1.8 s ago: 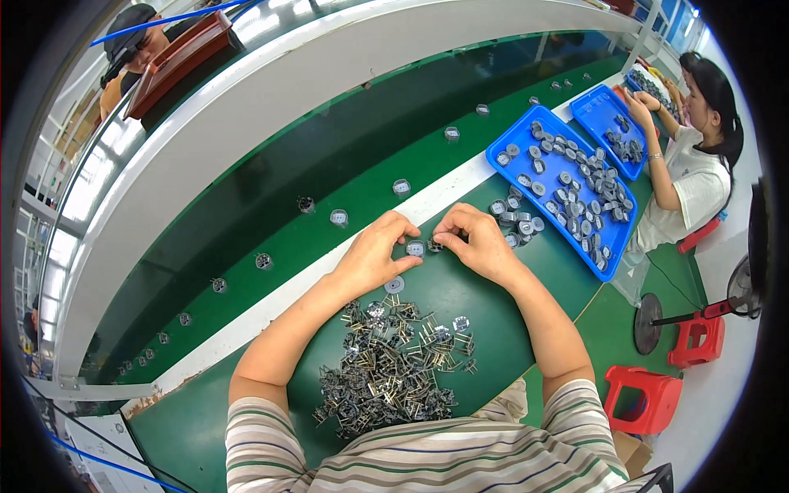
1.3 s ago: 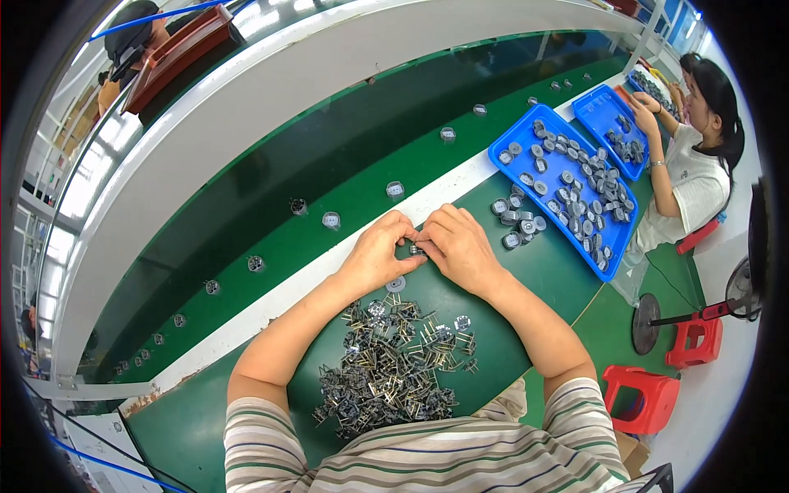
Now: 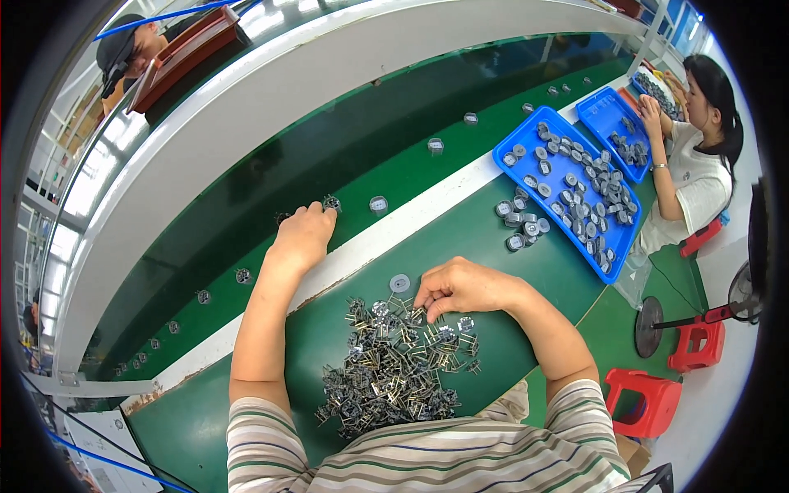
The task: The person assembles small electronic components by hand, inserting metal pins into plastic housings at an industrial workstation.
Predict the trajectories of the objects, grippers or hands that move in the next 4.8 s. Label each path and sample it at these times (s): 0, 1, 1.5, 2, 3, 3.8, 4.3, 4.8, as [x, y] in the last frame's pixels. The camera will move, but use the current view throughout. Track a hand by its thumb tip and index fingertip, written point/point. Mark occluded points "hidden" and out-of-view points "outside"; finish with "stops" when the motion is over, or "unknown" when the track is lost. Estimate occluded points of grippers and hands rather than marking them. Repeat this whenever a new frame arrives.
round grey plastic housing: hidden [415, 240] [422, 244] [409, 246] [399, 256] [318, 207] hidden hidden
metal pin insert: hidden [462, 245] [442, 251] [422, 257] [380, 260] [313, 206] hidden hidden
metal pin insert: hidden hidden hidden hidden hidden [414, 289] [449, 246] [450, 245]
left hand: [316, 243]/[322, 230] [418, 254]/[411, 234] [425, 257]/[419, 236] [423, 249]/[416, 232] [429, 259]/[419, 241] [345, 212]/[331, 193] [333, 245]/[337, 232] [353, 228]/[356, 216]
right hand: [428, 320]/[419, 306] [453, 238]/[452, 231] [450, 257]/[449, 247] [446, 237]/[455, 234] [429, 241]/[432, 237] [423, 293]/[412, 268] [458, 246]/[455, 240] [454, 238]/[459, 237]

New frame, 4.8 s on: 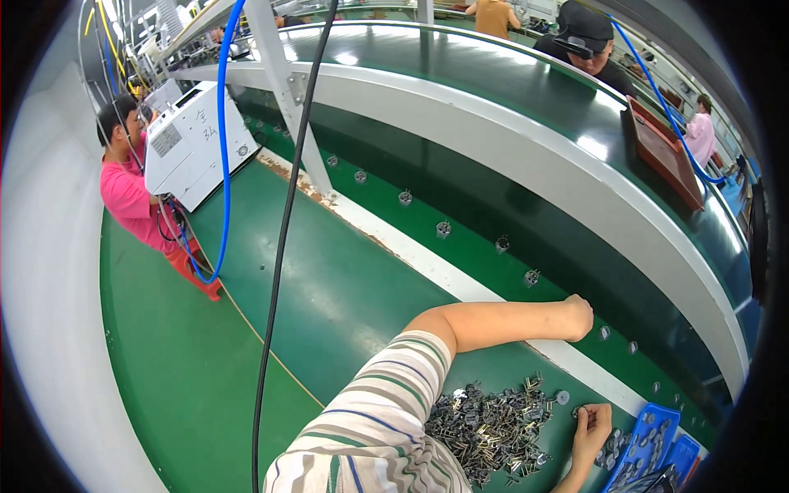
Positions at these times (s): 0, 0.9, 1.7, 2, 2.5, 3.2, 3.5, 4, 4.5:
round grey plastic housing: hidden [596, 401] [600, 403] [603, 404] [606, 405] [610, 403] [610, 400] [625, 313] [640, 327]
metal pin insert: [577, 412] [615, 408] [618, 414] [615, 412] [618, 415] [614, 403] [612, 400] [630, 314] [641, 326]
left hand: [561, 331]/[567, 328] [566, 402]/[580, 390] [563, 406]/[577, 393] [564, 409]/[576, 396] [562, 407]/[575, 397] [564, 407]/[575, 395] [565, 405]/[576, 394] [581, 300]/[583, 287] [535, 303]/[555, 287]
right hand: [583, 411]/[586, 415] [591, 406]/[594, 408] [602, 415]/[606, 415] [580, 410]/[586, 409] [588, 416]/[594, 416] [578, 404]/[586, 404] [579, 401]/[592, 401] [500, 440]/[518, 408] [519, 468]/[525, 447]

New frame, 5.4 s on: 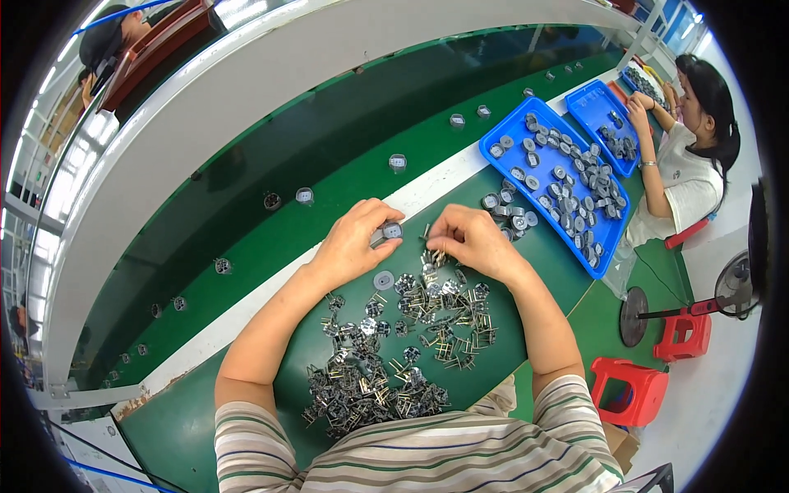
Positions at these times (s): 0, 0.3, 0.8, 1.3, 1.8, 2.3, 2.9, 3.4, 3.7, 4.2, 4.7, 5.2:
round grey plastic housing: [391, 230] [391, 229] [389, 227] [405, 248] [393, 248] [301, 199] stops
round grey plastic housing: [304, 196] [304, 196] [304, 196] [304, 196] [304, 196] [330, 218] [361, 246] [395, 244] [398, 246] [399, 246] [397, 247] [354, 205]
round grey plastic housing: [397, 163] [397, 163] [397, 163] [397, 163] [397, 163] [397, 163] [397, 163] [397, 163] [397, 163] [397, 163] [397, 163] [385, 192]
round grey plastic housing: [383, 281] [383, 281] [459, 210] [483, 177] stops
metal pin insert: hidden hidden [427, 246] [417, 243] [399, 245] [301, 197] stops
metal pin insert: hidden hidden hidden hidden hidden hidden hidden [428, 241] [421, 237] [419, 240] [397, 246] [355, 202]
metal pin insert: [404, 285] [404, 285] [404, 285] [404, 285] [404, 285] [399, 278] [409, 185] stops
left hand: [396, 244]/[400, 221] [400, 240]/[399, 212] [400, 240]/[399, 213] [406, 258]/[399, 238] [406, 259]/[400, 238] [319, 206]/[304, 174] [375, 251]/[382, 233] [404, 258]/[401, 234] [409, 257]/[403, 238] [411, 257]/[404, 237] [410, 257]/[400, 236] [373, 213]/[366, 198]
right hand: [431, 246]/[438, 239] [413, 275]/[409, 260] [455, 223]/[455, 202] [422, 242]/[427, 238] [413, 246]/[419, 235] [409, 282]/[410, 271] [430, 235]/[440, 234] [439, 247]/[441, 242] [439, 243]/[440, 231] [435, 234]/[440, 227] [413, 240]/[417, 233] [427, 214]/[415, 191]

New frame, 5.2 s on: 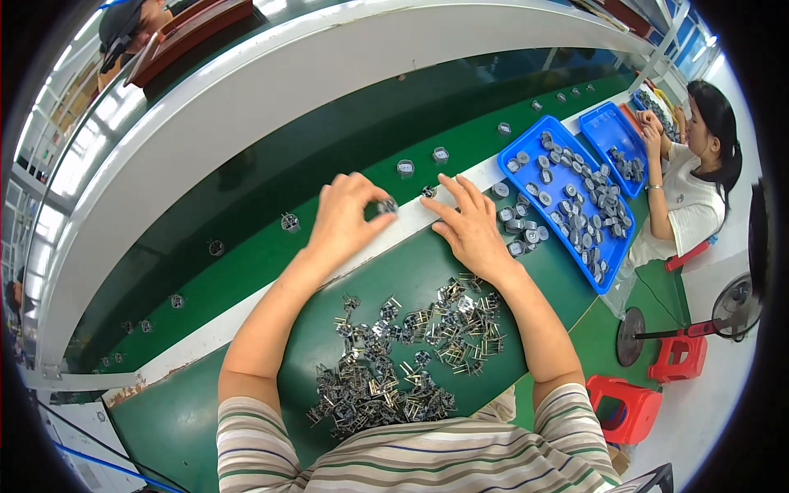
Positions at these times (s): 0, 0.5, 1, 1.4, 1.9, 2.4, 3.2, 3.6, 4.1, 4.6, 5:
round grey plastic housing: [386, 206] [231, 266] stops
round grey plastic housing: [392, 204] [395, 224] [398, 246] [408, 250] [417, 253] [417, 255] [329, 220] [321, 225] [307, 231] stops
round grey plastic housing: [404, 168] [404, 168] [404, 168] [404, 168] [404, 168] [404, 168] [404, 168] [345, 202] [420, 250] stops
metal pin insert: [386, 203] [332, 197] stops
metal pin insert: [428, 192] [428, 192] [431, 242] [426, 246] [418, 250] [418, 253] [330, 218] [321, 222] [307, 229] stops
metal pin insert: hidden hidden hidden hidden hidden hidden [455, 284] [444, 255] [454, 260] [423, 249] [419, 252]
left hand: [390, 218]/[383, 203] [329, 223]/[323, 195] [404, 253]/[406, 234] [408, 263]/[404, 238] [421, 264]/[412, 244] [422, 267]/[413, 247] [329, 232]/[321, 216] [348, 215]/[344, 193] [422, 267]/[424, 237] [420, 266]/[412, 243] [422, 269]/[413, 248]
right hand: [442, 222]/[433, 199] [445, 220]/[439, 197] [442, 254]/[439, 246] [444, 250]/[428, 243] [428, 247]/[434, 242] [428, 249]/[433, 243] [464, 278]/[455, 269] [455, 250]/[469, 250] [453, 259]/[451, 252] [426, 246]/[429, 243] [427, 250]/[432, 247]

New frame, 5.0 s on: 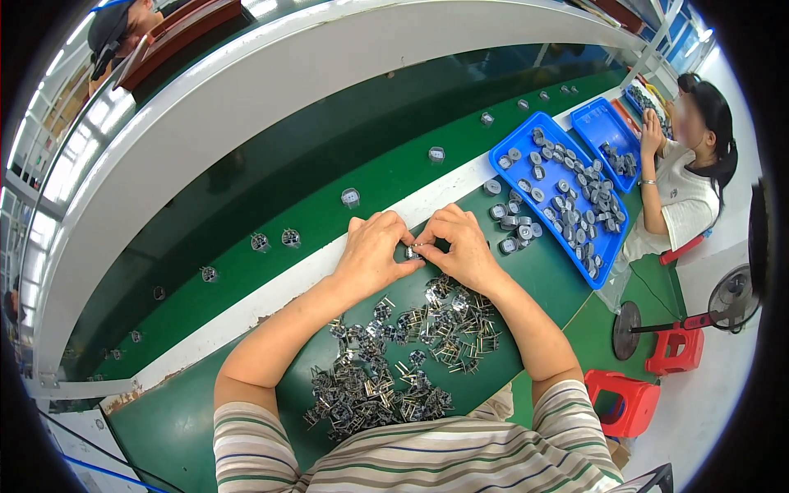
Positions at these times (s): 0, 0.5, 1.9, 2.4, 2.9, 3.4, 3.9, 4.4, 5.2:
round grey plastic housing: [411, 253] [406, 254] hidden [286, 207] stops
round grey plastic housing: [350, 197] [350, 197] [329, 215] [416, 261] [422, 253] [416, 254] [411, 248] [364, 239] [285, 225]
round grey plastic housing: [436, 154] [436, 154] [436, 154] [436, 154] [436, 154] [436, 154] [436, 154] [436, 154] [421, 251]
metal pin insert: [412, 250] [407, 252] hidden [286, 204] stops
metal pin insert: hidden hidden [439, 244] [444, 238] [442, 244] [418, 253] [412, 247] [363, 237] [285, 223]
left hand: [416, 268]/[406, 247] [416, 268]/[405, 248] [330, 220]/[328, 208] [416, 274]/[429, 252] [418, 269]/[410, 247] [415, 268]/[407, 246] [412, 263]/[407, 242] [352, 205]/[349, 172] [417, 267]/[416, 242]
right hand: [421, 249]/[425, 246] [422, 249]/[425, 244] [448, 241]/[456, 244] [446, 241]/[452, 245] [441, 237]/[443, 230] [422, 249]/[429, 245] [429, 254]/[429, 240] [443, 252]/[442, 245] [425, 246]/[429, 241]

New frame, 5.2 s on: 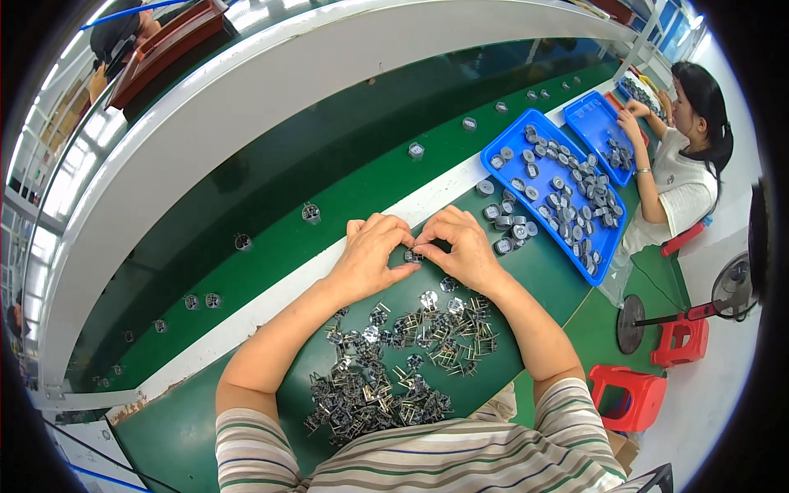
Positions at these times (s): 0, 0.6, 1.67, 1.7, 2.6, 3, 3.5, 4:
round grey plastic housing: [413, 256] [365, 210] [312, 221] [312, 221] [312, 221] [312, 221] [312, 221] hidden
round grey plastic housing: [485, 187] [476, 183] [409, 250] [410, 250] [410, 258] [409, 258] [407, 254] hidden
metal pin insert: [414, 254] [367, 207] [311, 218] [311, 218] [311, 218] [311, 218] [311, 218] hidden
metal pin insert: hidden [469, 249] [474, 243] [475, 243] [412, 256] [410, 257] [409, 253] hidden
left hand: [413, 271]/[410, 247] [368, 220]/[361, 204] [414, 267]/[415, 239] [414, 266]/[415, 239] [416, 274]/[408, 248] [413, 270]/[406, 250] [411, 267]/[403, 247] [341, 205]/[332, 175]
right hand: [420, 250]/[424, 245] [468, 210]/[470, 183] [473, 242]/[462, 234] [471, 246]/[461, 240] [419, 253]/[424, 246] [419, 255]/[426, 251] [423, 252]/[427, 241] [442, 272]/[441, 262]

